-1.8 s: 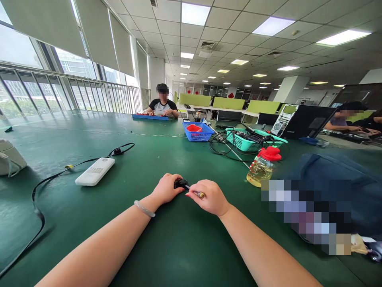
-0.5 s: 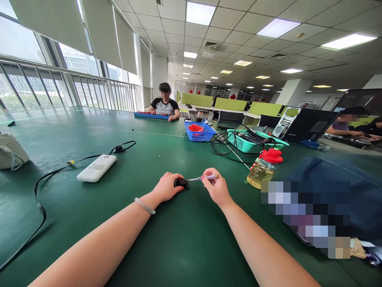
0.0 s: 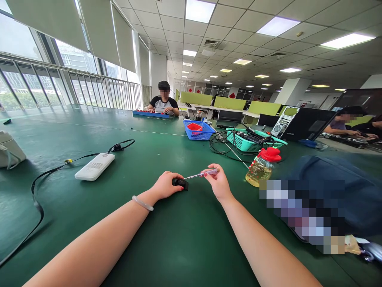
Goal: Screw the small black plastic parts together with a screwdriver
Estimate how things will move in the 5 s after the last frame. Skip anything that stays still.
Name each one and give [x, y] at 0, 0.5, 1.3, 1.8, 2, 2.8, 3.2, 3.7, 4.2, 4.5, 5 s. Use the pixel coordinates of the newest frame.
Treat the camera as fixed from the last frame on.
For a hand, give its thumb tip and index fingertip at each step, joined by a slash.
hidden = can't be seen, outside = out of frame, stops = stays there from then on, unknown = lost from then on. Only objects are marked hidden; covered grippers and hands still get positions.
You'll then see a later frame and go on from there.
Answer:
screwdriver with clear handle: [203, 174] [204, 173] [202, 176] [202, 176] [201, 177] [203, 177] [204, 176] [202, 176] [196, 182] [192, 190] [194, 191]
right hand: [203, 172]/[209, 168] [202, 173]/[209, 163] [205, 168]/[206, 167] [207, 168]/[210, 168] [204, 170]/[207, 171] [206, 169]/[210, 170] [206, 168]/[211, 170] [204, 170]/[208, 171] [194, 180]/[192, 184] [186, 189]/[184, 194] [189, 188]/[185, 193]

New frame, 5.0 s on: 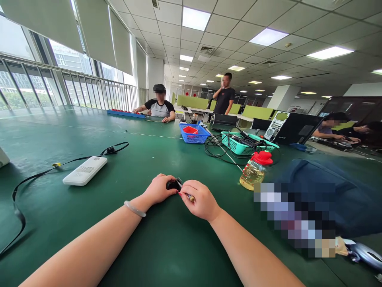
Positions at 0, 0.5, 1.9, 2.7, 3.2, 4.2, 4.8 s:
screwdriver with clear handle: [187, 195] [196, 178] [195, 179] [191, 186] [184, 188] [193, 182] [206, 176]
left hand: [177, 190]/[176, 182] [176, 194]/[180, 183] [176, 194]/[180, 184] [179, 195]/[180, 185] [179, 195]/[180, 186] [180, 194]/[181, 184] [168, 183]/[169, 185]
right hand: [182, 193]/[179, 197] [195, 176]/[197, 173] [193, 177]/[196, 175] [184, 185]/[188, 185] [186, 189]/[179, 188] [193, 181]/[192, 178] [208, 173]/[208, 165]

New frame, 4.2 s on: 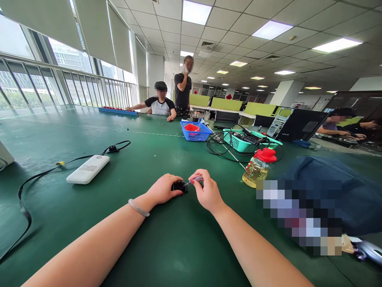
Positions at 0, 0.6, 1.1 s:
screwdriver with clear handle: [195, 180] [209, 174] [214, 171]
black plastic housing: [180, 187] [180, 187] [188, 191]
left hand: [182, 192]/[184, 181] [170, 181]/[172, 183] [192, 197]/[195, 190]
right hand: [195, 179]/[194, 175] [210, 171]/[211, 163] [217, 167]/[221, 161]

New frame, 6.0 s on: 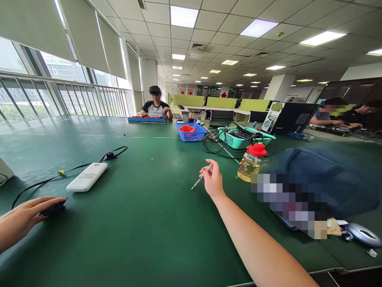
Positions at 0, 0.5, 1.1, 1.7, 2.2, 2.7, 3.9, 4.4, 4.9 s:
screwdriver with clear handle: [202, 176] [202, 176] [196, 175] [197, 176] [198, 182] [193, 193] [189, 203] [187, 209] [189, 204]
black plastic housing: hidden [72, 205] [180, 188] [177, 188] stops
right hand: [204, 169]/[206, 161] [203, 169]/[205, 161] [192, 176]/[191, 174] [191, 177]/[194, 182] [194, 174]/[195, 187] [188, 195]/[188, 197] [178, 206]/[185, 205] [178, 212]/[186, 210] [180, 201]/[186, 206]

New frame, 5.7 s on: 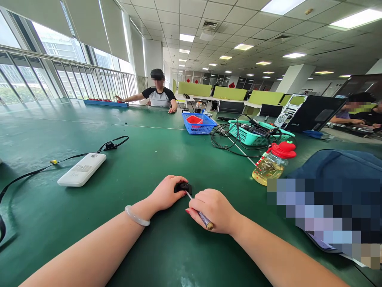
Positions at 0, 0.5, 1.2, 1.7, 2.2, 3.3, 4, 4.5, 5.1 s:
screwdriver with clear handle: [200, 213] [200, 212] [200, 212] [201, 212] [200, 209] [201, 209] [202, 208] [207, 206] [216, 202]

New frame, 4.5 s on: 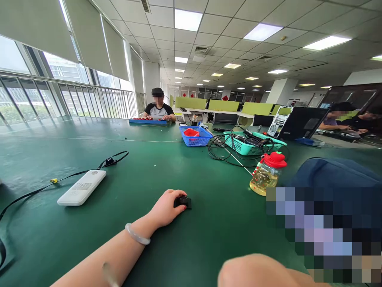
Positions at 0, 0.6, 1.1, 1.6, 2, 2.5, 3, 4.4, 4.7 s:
screwdriver with clear handle: [207, 220] [213, 216] [210, 210] [204, 222] [200, 225] [198, 224] [201, 226] [199, 229] [198, 232]

